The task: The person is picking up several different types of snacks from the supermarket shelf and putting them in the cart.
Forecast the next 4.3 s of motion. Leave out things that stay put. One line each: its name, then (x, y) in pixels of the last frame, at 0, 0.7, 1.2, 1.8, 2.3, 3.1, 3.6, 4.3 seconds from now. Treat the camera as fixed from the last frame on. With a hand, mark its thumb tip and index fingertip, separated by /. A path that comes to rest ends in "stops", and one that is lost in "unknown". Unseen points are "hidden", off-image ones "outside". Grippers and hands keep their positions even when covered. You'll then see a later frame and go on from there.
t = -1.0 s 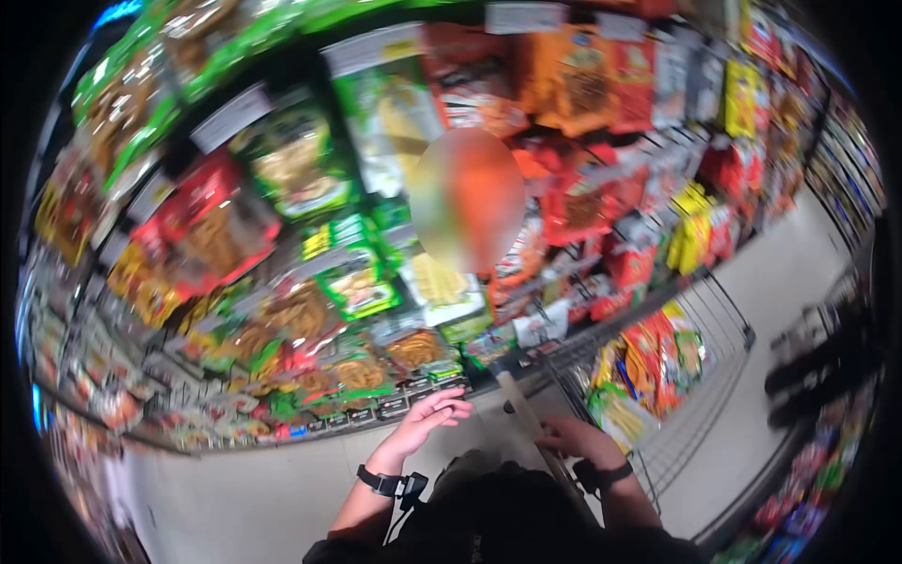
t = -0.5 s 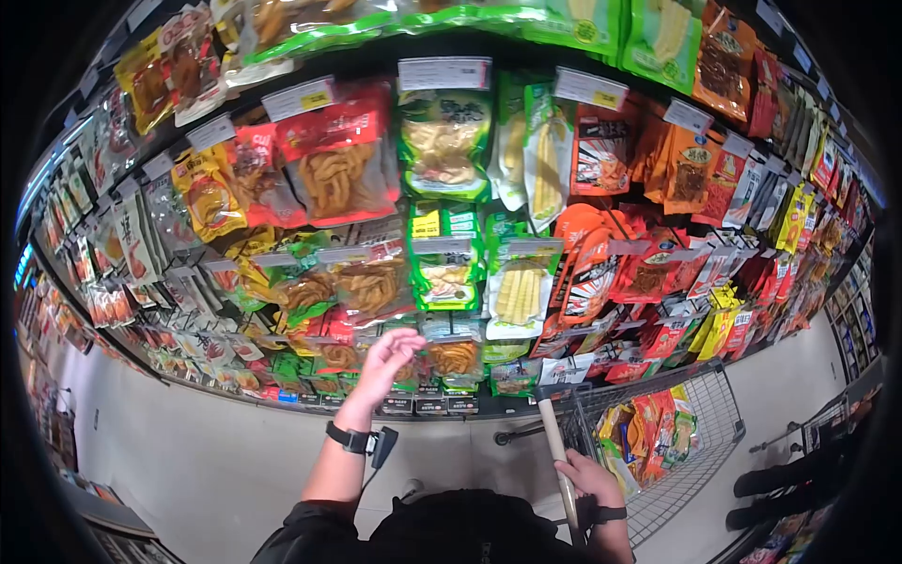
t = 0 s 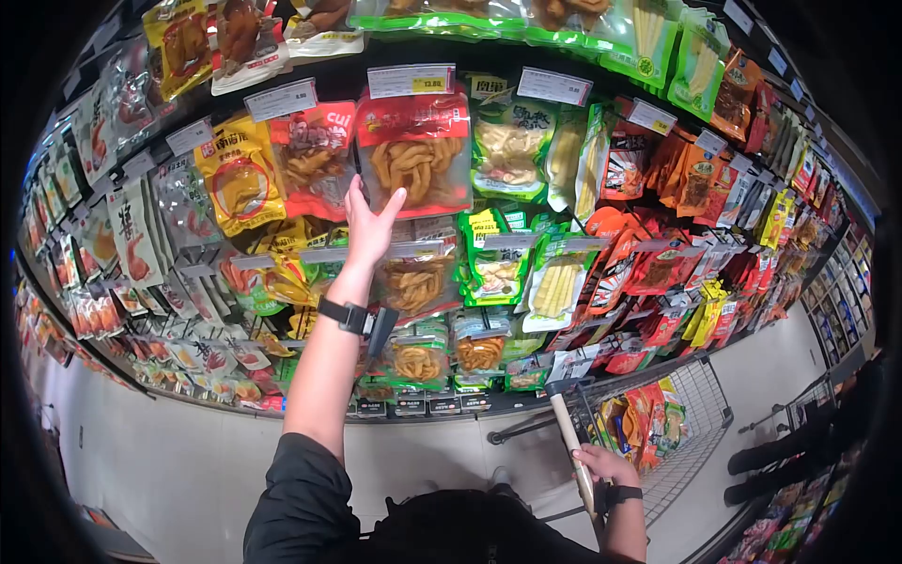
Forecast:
red and clear bag of duck feet: (414, 152) (429, 161) (421, 166) (407, 303) (410, 396) (376, 365) (381, 367) (425, 373)
wire shopping cart: (645, 434) (607, 458) (596, 457) (586, 455) (573, 452) stops
left hand: (400, 196)/(359, 177) (416, 190)/(408, 201) (380, 181)/(397, 185) (369, 335)/(393, 323) (386, 427)/(402, 416) (374, 400)/(373, 383) (380, 401)/(380, 381) (385, 418)/(363, 365)
right hand: (575, 453)/(580, 465) (519, 470)/(524, 481) (503, 471)/(508, 482) (499, 463)/(510, 458) (437, 420)/(442, 422) (446, 428)/(462, 399) (428, 437)/(437, 424) (450, 402)/(446, 378)

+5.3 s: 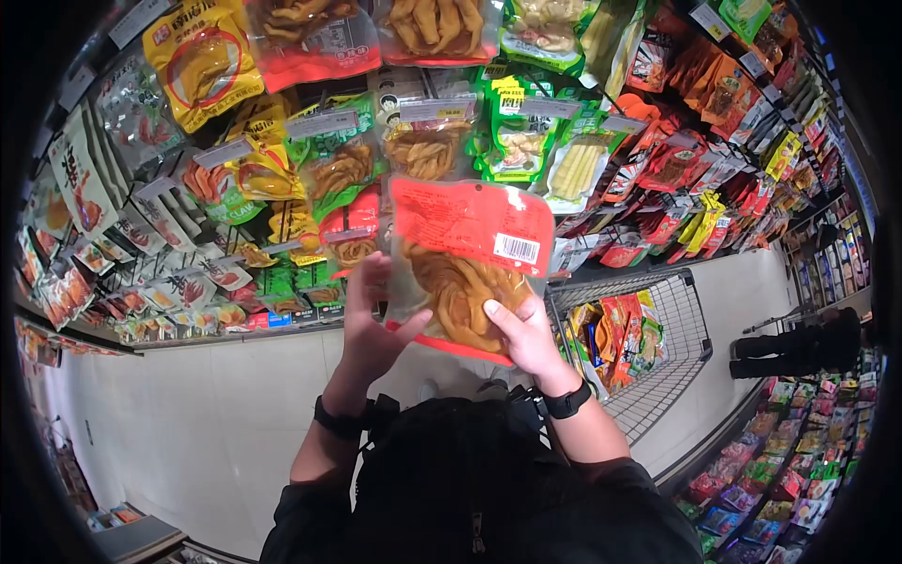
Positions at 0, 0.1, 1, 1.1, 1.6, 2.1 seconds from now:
red and clear bag of duck feet: (465, 268) (473, 265) (445, 313) (472, 305) (670, 305) (633, 329)
left hand: (421, 314)/(387, 262) (434, 327)/(397, 259) (413, 335)/(423, 303) (418, 333)/(425, 294) (400, 326)/(409, 301) (284, 128)/(263, 100)
right hand: (487, 304)/(478, 272) (479, 313)/(476, 273) (491, 327)/(486, 290) (515, 322)/(513, 287) (659, 332)/(650, 322) (538, 387)/(545, 385)

